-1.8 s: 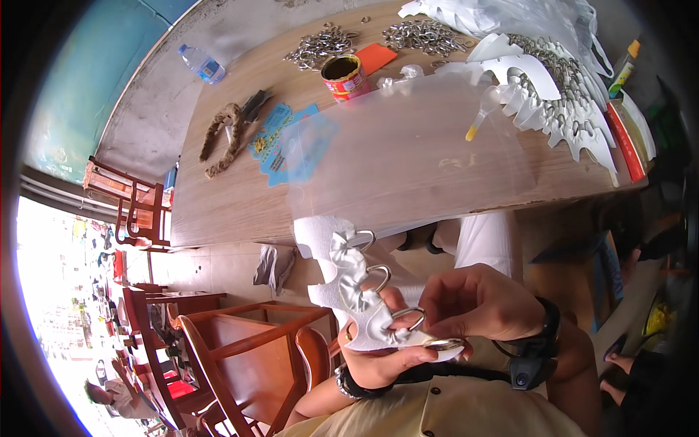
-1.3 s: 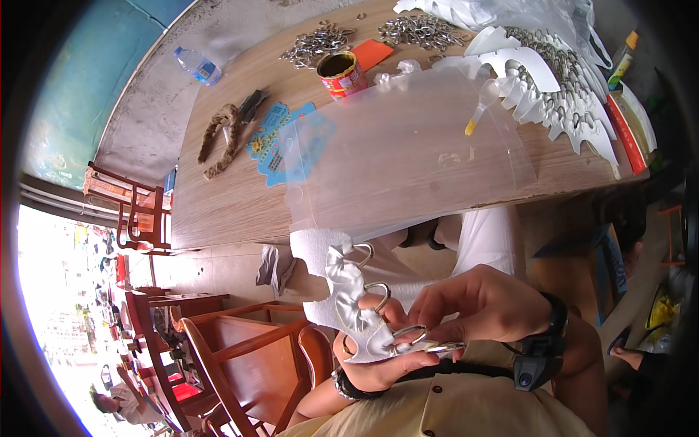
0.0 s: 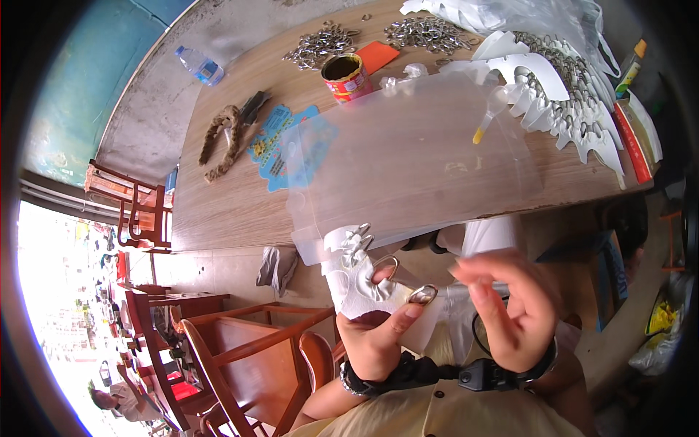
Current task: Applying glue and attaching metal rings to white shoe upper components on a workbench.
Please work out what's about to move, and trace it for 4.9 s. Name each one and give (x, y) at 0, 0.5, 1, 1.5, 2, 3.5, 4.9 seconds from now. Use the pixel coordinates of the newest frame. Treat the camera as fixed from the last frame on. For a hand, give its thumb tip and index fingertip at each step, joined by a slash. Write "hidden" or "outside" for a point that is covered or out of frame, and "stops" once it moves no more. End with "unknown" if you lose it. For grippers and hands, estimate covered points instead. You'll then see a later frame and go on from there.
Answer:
white shoe upper piece with metal rings: (364, 282) (360, 284) (360, 283) (380, 269) (372, 266) (364, 260) (354, 274)
left hand: (417, 313)/(382, 270) (425, 313)/(385, 276) (424, 320)/(384, 282) (425, 302)/(398, 255) (427, 297)/(390, 258) (420, 288)/(385, 246) (422, 292)/(383, 264)
right hand: (472, 285)/(466, 264) (439, 301)/(437, 285) (439, 299)/(446, 296) (442, 296)/(446, 291) (446, 287)/(446, 267) (437, 284)/(442, 274) (425, 280)/(429, 275)

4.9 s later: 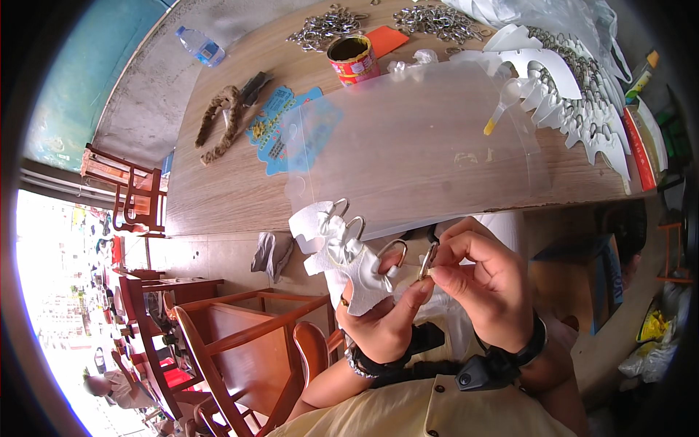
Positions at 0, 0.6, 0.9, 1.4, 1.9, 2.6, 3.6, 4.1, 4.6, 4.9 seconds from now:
white shoe upper piece with metal rings: (355, 265) (348, 263) (339, 302) (366, 337) (435, 318) (477, 295) (451, 240) (455, 244) (452, 245) (454, 250)
left hand: (426, 287)/(386, 256) (426, 288)/(382, 260) (433, 297)/(387, 269) (429, 282)/(407, 248) (435, 321)/(447, 256) (435, 341)/(483, 290) (428, 282)/(439, 275) (424, 284)/(436, 301) (425, 286)/(438, 275) (442, 311)/(444, 277)
right hand: (431, 274)/(435, 269) (430, 284)/(437, 278) (418, 281)/(428, 275) (430, 271)/(436, 260) (460, 256)/(474, 253) (485, 275)/(498, 271) (458, 275)/(462, 273) (461, 283)/(463, 280) (459, 294)/(454, 279) (472, 300)/(456, 278)

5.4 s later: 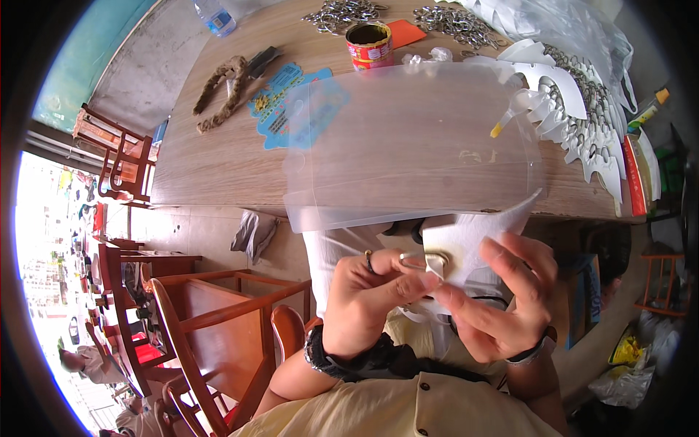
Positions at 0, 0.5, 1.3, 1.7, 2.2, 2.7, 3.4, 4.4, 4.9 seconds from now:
white shoe upper piece with metal rings: (448, 253) (456, 244) (450, 233) (449, 232) (447, 261) (443, 294) (443, 287) (440, 292) (445, 283)
left hand: (420, 278)/(426, 271) (430, 281)/(426, 268) (433, 266)/(426, 273) (434, 265)/(426, 272) (435, 263)/(428, 269) (433, 262)/(428, 271) stops
right hand: (467, 304)/(445, 292) (446, 271)/(460, 254) (458, 253)/(454, 245) (459, 256)/(452, 249) (455, 252)/(458, 244) (458, 252)/(461, 246) (457, 251)/(456, 240) (457, 256)/(450, 243) (455, 253)/(456, 245)

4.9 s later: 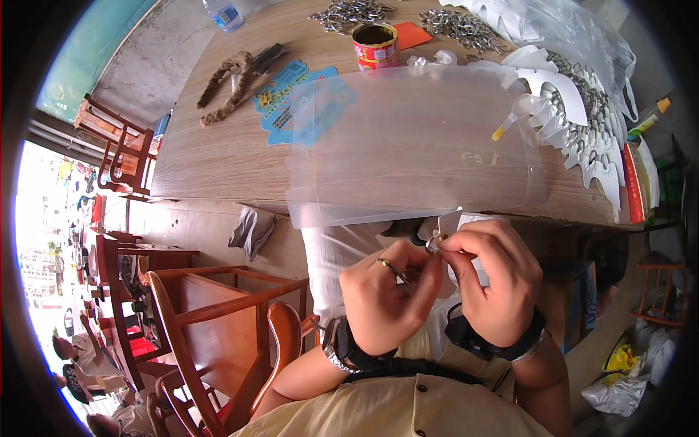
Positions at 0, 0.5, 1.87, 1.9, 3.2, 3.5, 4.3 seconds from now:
left hand: (429, 261)/(420, 266) (427, 256)/(425, 267) (423, 258)/(421, 270) (423, 257)/(422, 270) (433, 264)/(417, 274) (429, 274)/(417, 276) (434, 276)/(429, 272)
right hand: (455, 252)/(456, 244) (453, 254)/(461, 252) (461, 259)/(463, 260) (462, 260)/(465, 261) (453, 260)/(460, 258) (460, 269)/(467, 268) (472, 260)/(474, 256)

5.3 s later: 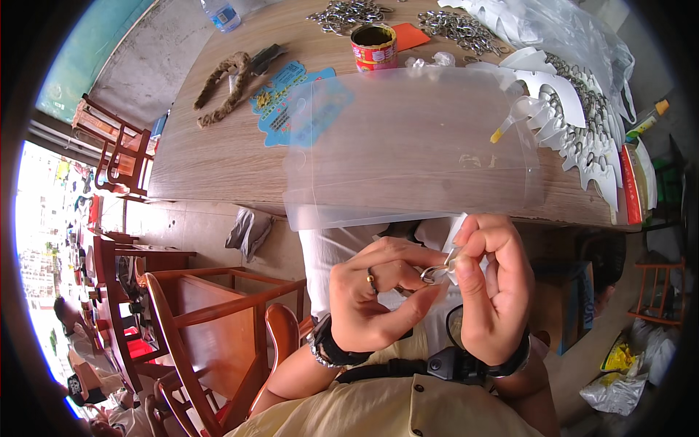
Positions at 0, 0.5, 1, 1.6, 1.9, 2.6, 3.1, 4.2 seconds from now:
white shoe upper piece with metal rings: (446, 293) (443, 295) (445, 298) (445, 302) (440, 306) (424, 324) (428, 336) (440, 339)
left hand: (427, 294)/(418, 295) (425, 291)/(428, 286) (431, 298)/(431, 292) (431, 299)/(424, 298) (427, 306)/(419, 302) (412, 315)/(407, 317) (413, 341)/(416, 334) (419, 344)/(422, 332)
right hand: (460, 256)/(466, 253) (466, 259)/(469, 255) (471, 268)/(471, 258) (464, 259)/(473, 253) (455, 268)/(469, 262) (440, 289)/(451, 279) (441, 318)/(452, 297) (456, 314)/(464, 317)

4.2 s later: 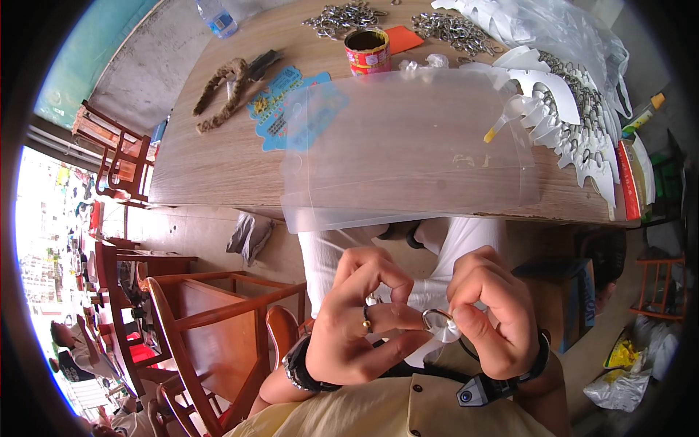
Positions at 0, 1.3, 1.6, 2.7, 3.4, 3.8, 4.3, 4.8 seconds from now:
white shoe upper piece with metal rings: (435, 336) (439, 335) (434, 263) (416, 182) (410, 185) (406, 185) (404, 187) (404, 191)
left hand: (415, 343)/(417, 330) (429, 343)/(427, 327) (413, 285)/(414, 278) (392, 220)/(394, 194) (403, 209)/(396, 198) (396, 204)/(389, 202) (392, 207)/(383, 203) (393, 210)/(382, 208)
right hand: (450, 311)/(458, 315) (442, 309)/(459, 308) (482, 268)/(491, 200) (443, 178)/(451, 175) (424, 203)/(414, 192) (419, 199)/(420, 190) (419, 204)/(422, 191) (417, 205)/(421, 191)

